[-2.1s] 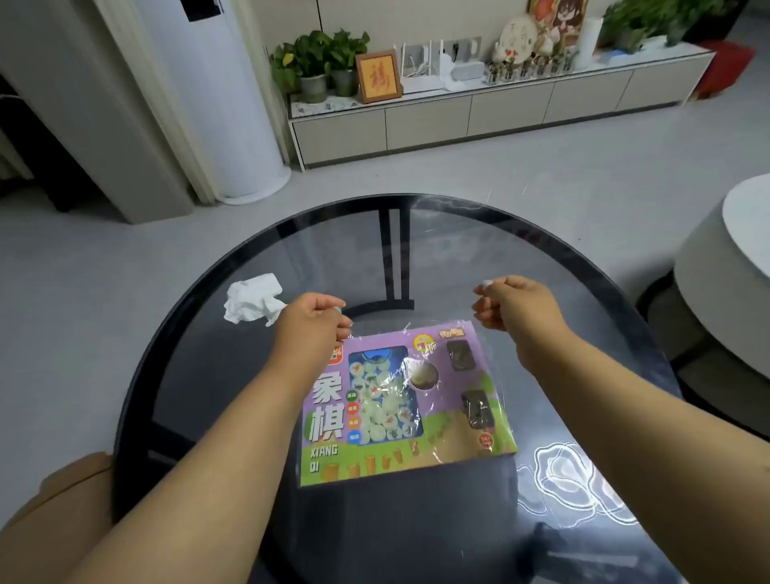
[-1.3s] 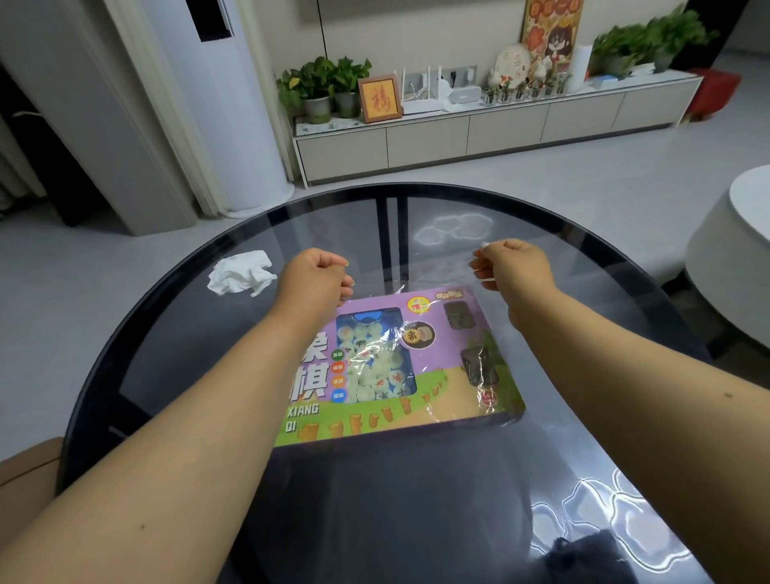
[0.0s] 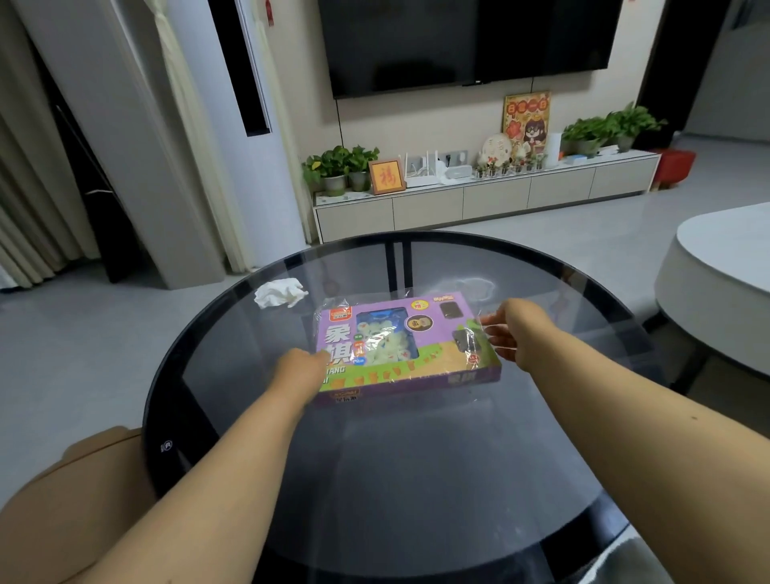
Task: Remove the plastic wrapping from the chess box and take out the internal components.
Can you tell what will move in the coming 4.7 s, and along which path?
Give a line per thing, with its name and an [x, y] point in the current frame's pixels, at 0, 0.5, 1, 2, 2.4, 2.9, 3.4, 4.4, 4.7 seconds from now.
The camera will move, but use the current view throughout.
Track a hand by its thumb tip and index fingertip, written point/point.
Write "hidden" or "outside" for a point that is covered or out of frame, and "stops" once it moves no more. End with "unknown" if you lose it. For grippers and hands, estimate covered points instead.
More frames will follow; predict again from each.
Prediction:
purple xiangqi cardboard box: [405, 344] [406, 345] [406, 345] [400, 332] [396, 331] [416, 343] [403, 342] stops
clear plastic wrapping: [405, 343] [406, 342] [405, 344] [395, 331] [364, 338] [320, 356] [272, 337] [274, 274] [273, 280]
blue case of chess pieces: [385, 337] [386, 337] [384, 337] [381, 323] [380, 321] [398, 333] stops
left hand: [323, 356]/[326, 373] [329, 354]/[328, 372] [326, 356]/[327, 366] [311, 350]/[311, 369] [276, 364]/[276, 365] [241, 354]/[240, 370] [263, 356]/[262, 352] [214, 240]/[232, 235] [224, 252]/[230, 261]
right hand: [498, 323]/[482, 327] [457, 315]/[472, 334] [458, 324]/[462, 334] [461, 315]/[460, 325] [460, 313]/[460, 321] [480, 316]/[487, 332] [406, 319]/[414, 341] [333, 263]/[337, 286] [323, 286]/[337, 256]

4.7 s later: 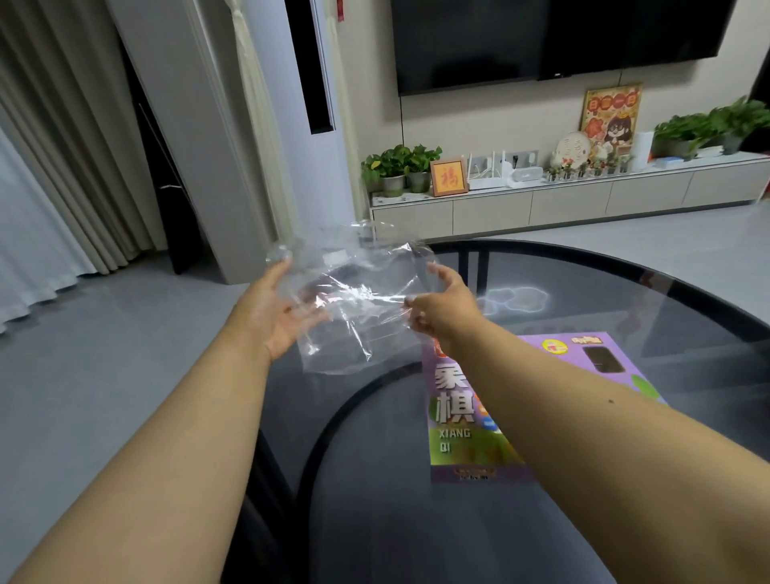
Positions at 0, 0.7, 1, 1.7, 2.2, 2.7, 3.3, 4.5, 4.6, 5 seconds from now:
purple xiangqi cardboard box: [517, 403] [517, 403] [517, 403] [517, 403] [548, 415] [541, 429] [536, 443] [485, 441] [488, 445] [514, 433]
clear plastic wrapping: [355, 297] [331, 306] [332, 305] [329, 313] stops
blue case of chess pieces: [506, 374] [506, 374] [506, 374] [506, 374] [514, 396] [497, 404] [496, 419] [458, 412] [461, 416] [489, 395]
left hand: [301, 261]/[304, 270] [285, 326]/[292, 314] [309, 305]/[291, 290] [428, 355]/[391, 336] [441, 392]/[425, 411] [400, 403]/[420, 404] [399, 434]/[409, 423] [449, 432]/[427, 425] [473, 441]/[446, 429] [480, 414]/[458, 409]
right hand: [409, 307]/[425, 271] [388, 320]/[385, 308] [373, 334]/[371, 314] [543, 331]/[547, 309] [619, 404]/[634, 419] [620, 395]/[621, 408] [602, 397]/[617, 410] [631, 440]/[598, 417] [628, 445]/[599, 419] [674, 395]/[629, 395]

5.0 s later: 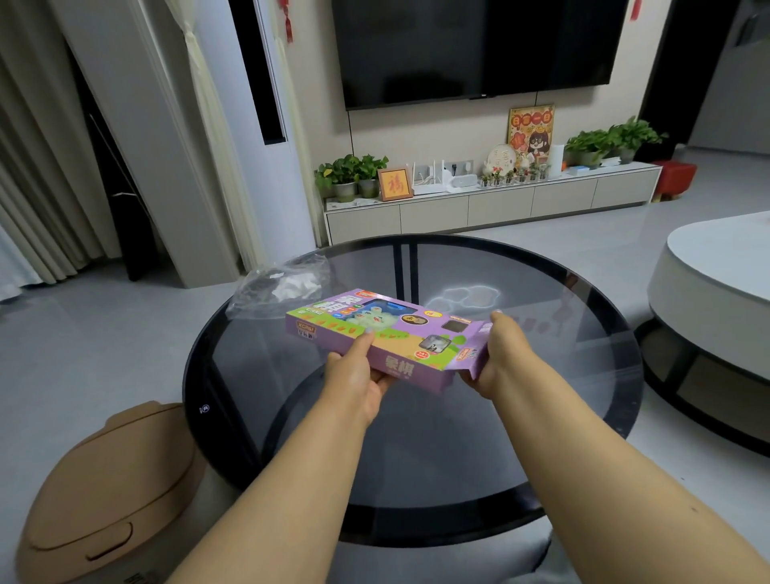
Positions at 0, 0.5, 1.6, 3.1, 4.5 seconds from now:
purple xiangqi cardboard box: [387, 334] [383, 321] [398, 303] [407, 302] [401, 286]
clear plastic insert tray: hidden hidden [422, 350] [412, 362] [406, 366]
blue case of chess pieces: [375, 315] [367, 303] [383, 286] [404, 328] [401, 341]
metal wire puzzle: hidden hidden hidden [433, 367] [425, 385]
left hand: [376, 334]/[366, 337] [342, 316]/[350, 321] [354, 301]/[367, 302] [363, 335]/[372, 336] [361, 360]/[375, 354]
right hand: [484, 311]/[469, 318] [457, 329]/[440, 320] [490, 319]/[459, 337] [446, 315]/[442, 319] [404, 313]/[416, 303]

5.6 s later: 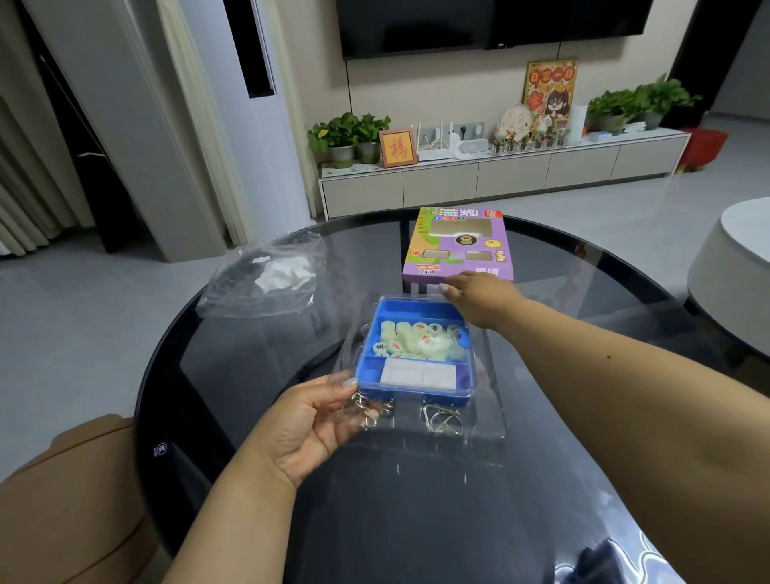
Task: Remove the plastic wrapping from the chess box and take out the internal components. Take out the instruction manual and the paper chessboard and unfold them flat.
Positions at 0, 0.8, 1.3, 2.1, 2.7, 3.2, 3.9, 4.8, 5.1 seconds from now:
purple xiangqi cardboard box: [458, 244] [479, 233] [482, 230] stops
clear plastic insert tray: [421, 376] [424, 356] [433, 346] stops
blue case of chess pieces: [417, 349] [418, 330] [424, 320] stops
metal wire puzzle: [443, 419] [452, 400] [454, 393] [460, 376] [515, 288] [518, 304] [532, 274] [542, 269] [548, 266]
metal wire puzzle: [372, 408] [386, 395] [402, 384] stops
left hand: [361, 393]/[379, 380] [367, 370]/[342, 339] [357, 361]/[343, 336] [364, 351]/[345, 341] stops
right hand: [440, 283]/[443, 282] [468, 255]/[474, 258] [462, 256]/[464, 253] [452, 386]/[455, 372] [509, 285]/[512, 287] [526, 309]/[520, 305] [530, 288]/[527, 280] [499, 267]/[503, 249] [417, 311]/[420, 313]

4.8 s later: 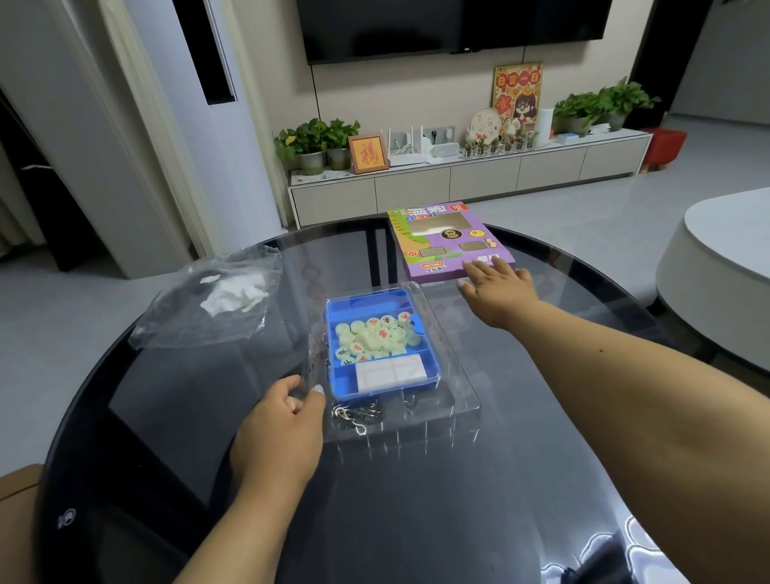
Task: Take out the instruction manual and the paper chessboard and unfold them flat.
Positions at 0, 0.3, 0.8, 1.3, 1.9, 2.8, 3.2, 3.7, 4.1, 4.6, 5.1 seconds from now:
blue case of chess pieces: [380, 342] [380, 342] [380, 342] [380, 342] [380, 342] [380, 342] [372, 346] [365, 321] [298, 322] [284, 343] [272, 344]
metal wire puzzle: [355, 417] [355, 417] [345, 426] [448, 288] [490, 299] [479, 282] stops
small white instruction leaflet: hidden hidden hidden hidden hidden hidden hidden hidden [374, 352] [374, 352] [354, 346]
left hand: [307, 380]/[295, 370] [310, 378]/[295, 370] [307, 380]/[294, 371] [306, 380]/[295, 373] [306, 379]/[297, 372] [306, 379]/[295, 371] [306, 382]/[301, 372] [290, 370]/[289, 384] [274, 339]/[289, 333] [257, 361]/[272, 354] [250, 362]/[263, 354]
right hand: [463, 279]/[467, 260] [368, 336]/[374, 337] [347, 432]/[336, 420] [451, 289]/[457, 298] [469, 322]/[467, 307] [402, 303]/[430, 315] [377, 327]/[419, 321] [384, 288]/[404, 307] [380, 259]/[377, 293] [373, 351]/[382, 312] [354, 362]/[379, 351]

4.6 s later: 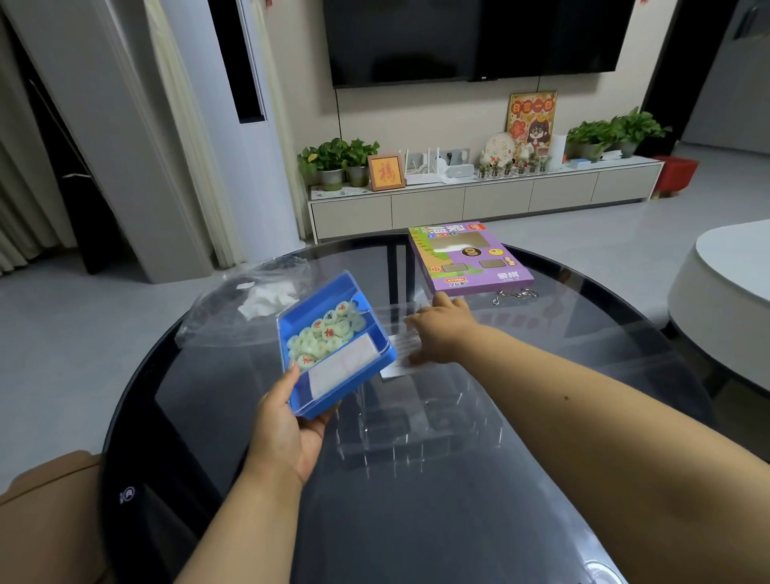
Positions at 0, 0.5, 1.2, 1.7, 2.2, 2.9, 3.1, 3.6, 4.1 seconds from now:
small white instruction leaflet: [401, 356] [389, 350] [393, 345] [385, 343] [383, 349] [419, 289] [476, 289] [470, 309] [464, 302]
right hand: [400, 358]/[408, 322] [383, 368]/[406, 358] [397, 347]/[392, 331] [386, 359]/[398, 343] [380, 361]/[391, 345] [446, 286]/[436, 279] [509, 296]/[489, 283] [488, 320]/[472, 312] [461, 307]/[461, 290]

